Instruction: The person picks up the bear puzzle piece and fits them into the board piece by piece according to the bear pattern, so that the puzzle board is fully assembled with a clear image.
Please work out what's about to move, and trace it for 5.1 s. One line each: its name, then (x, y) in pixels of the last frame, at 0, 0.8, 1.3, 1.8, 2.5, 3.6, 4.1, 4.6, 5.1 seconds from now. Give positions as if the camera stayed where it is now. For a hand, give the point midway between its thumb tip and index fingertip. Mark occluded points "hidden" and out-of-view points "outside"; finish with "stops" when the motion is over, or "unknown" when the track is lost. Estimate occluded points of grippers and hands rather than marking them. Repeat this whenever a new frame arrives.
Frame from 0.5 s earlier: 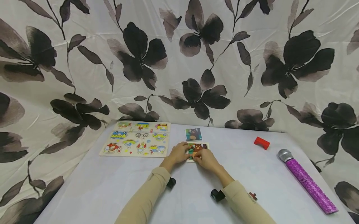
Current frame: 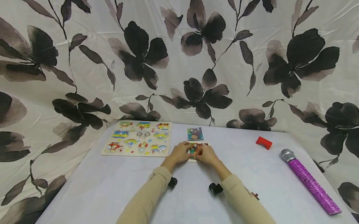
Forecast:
orange-brown bear puzzle piece: (255, 197) (253, 198) (247, 194) (240, 185) (211, 141) (198, 155) stops
right hand: (190, 156) (250, 189) (239, 188) (230, 177) (209, 139) (195, 154) (195, 155) (196, 156) (197, 159)

